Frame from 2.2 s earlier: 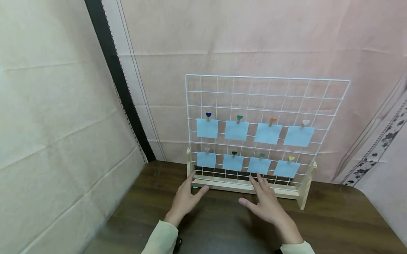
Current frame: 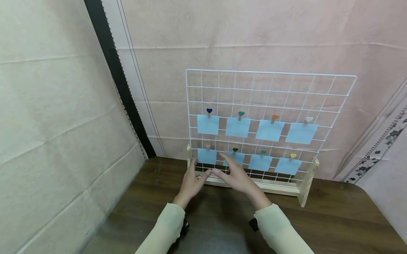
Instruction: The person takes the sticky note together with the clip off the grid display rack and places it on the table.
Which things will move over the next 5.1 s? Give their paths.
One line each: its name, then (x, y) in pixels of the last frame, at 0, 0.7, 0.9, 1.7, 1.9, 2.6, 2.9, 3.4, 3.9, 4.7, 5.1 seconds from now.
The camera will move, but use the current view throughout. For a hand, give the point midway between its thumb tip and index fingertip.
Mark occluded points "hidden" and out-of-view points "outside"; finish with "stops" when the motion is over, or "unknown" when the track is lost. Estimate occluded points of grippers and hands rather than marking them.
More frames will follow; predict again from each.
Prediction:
light blue sticky note: (207, 156) (207, 156) (207, 156) (207, 156) (207, 156) (206, 157) (206, 157) (206, 157) (206, 157) (206, 158) (206, 166)
pink heart clip: (208, 147) (208, 147) (208, 147) (208, 147) (208, 147) (208, 147) (208, 147) (208, 147) (209, 147) (215, 147) (227, 163)
right hand: (214, 161) (212, 153) (211, 152) (207, 146) (207, 145) (205, 145) (205, 145) (204, 146) (205, 145) (212, 145) (224, 158)

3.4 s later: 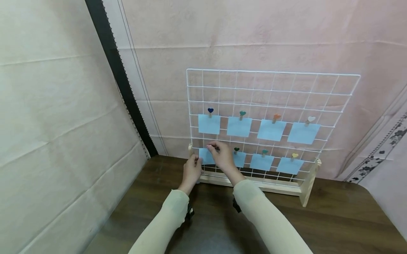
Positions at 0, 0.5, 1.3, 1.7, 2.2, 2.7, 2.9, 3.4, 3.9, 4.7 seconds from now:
light blue sticky note: (207, 157) (208, 156) (207, 157) (208, 163) (214, 176) (215, 186) (211, 188) (203, 191) (197, 194) (189, 198)
pink heart clip: (209, 147) (210, 146) (216, 146) (229, 162) (241, 181) (253, 193) (256, 197) (267, 202) (276, 207) (294, 212)
left hand: (200, 159) (200, 158) (199, 162) (200, 169) (204, 182) (204, 191) (200, 192) (192, 195) (186, 198) (179, 200)
right hand: (206, 145) (206, 144) (213, 144) (225, 158) (238, 177) (250, 190) (253, 193) (264, 198) (273, 203) (292, 209)

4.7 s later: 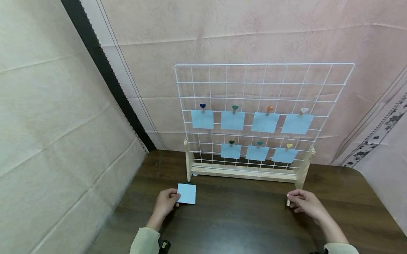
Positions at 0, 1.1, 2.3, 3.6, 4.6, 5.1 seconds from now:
left hand: (178, 193) (175, 192) (184, 183) (202, 168) (212, 157) (217, 154)
right hand: (287, 197) (293, 200) (273, 185) (238, 151) (231, 141) (229, 140)

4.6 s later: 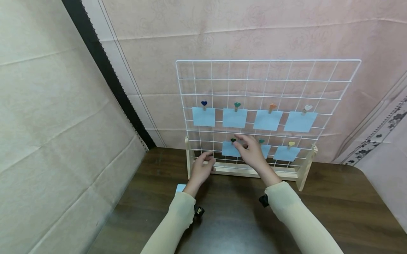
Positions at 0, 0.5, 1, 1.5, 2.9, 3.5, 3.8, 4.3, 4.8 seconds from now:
light blue sticky note: (231, 149) (231, 149) (231, 149) (230, 150) (227, 153) (226, 154) (226, 154) (224, 156) (222, 160)
dark green heart clip: (233, 141) (232, 140) (232, 140) (232, 140) (234, 142) (238, 143) (240, 145) (243, 147) (247, 153)
left hand: (213, 155) (218, 152) (222, 149) (224, 151) (218, 154) (217, 155) (217, 155) (215, 158) (213, 161)
right hand: (233, 139) (230, 138) (230, 137) (229, 138) (231, 139) (235, 141) (237, 142) (241, 145) (246, 151)

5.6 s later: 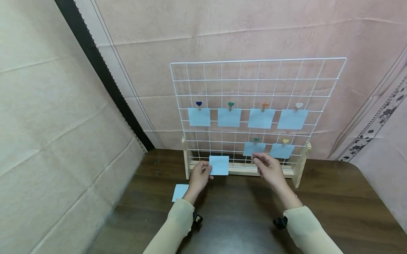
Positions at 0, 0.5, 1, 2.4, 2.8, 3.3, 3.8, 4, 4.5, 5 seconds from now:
light blue sticky note: (219, 165) (218, 169) (216, 172) (211, 181) (210, 183) (208, 186) (206, 189) (205, 192) stops
dark green heart clip: (253, 159) (261, 164) (265, 169) (292, 183) (295, 185) (300, 187) (301, 192) (303, 195) (302, 199) (301, 202)
left hand: (210, 165) (209, 170) (208, 173) (203, 181) (201, 182) (199, 186) (198, 186) (198, 188) (199, 191) (198, 197)
right hand: (251, 157) (260, 161) (265, 166) (291, 178) (295, 180) (300, 183) (300, 188) (301, 189) (300, 193) (300, 196)

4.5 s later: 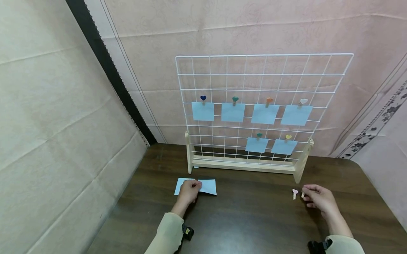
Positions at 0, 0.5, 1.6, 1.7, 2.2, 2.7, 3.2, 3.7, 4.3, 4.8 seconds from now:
left hand: (201, 184) (200, 190) (201, 190) (201, 189) (204, 185) (204, 187) (205, 184) (208, 180) (213, 172) (217, 167)
right hand: (300, 189) (300, 191) (301, 193) (301, 192) (301, 188) (300, 187) (294, 181) (284, 174) (279, 163) (276, 153)

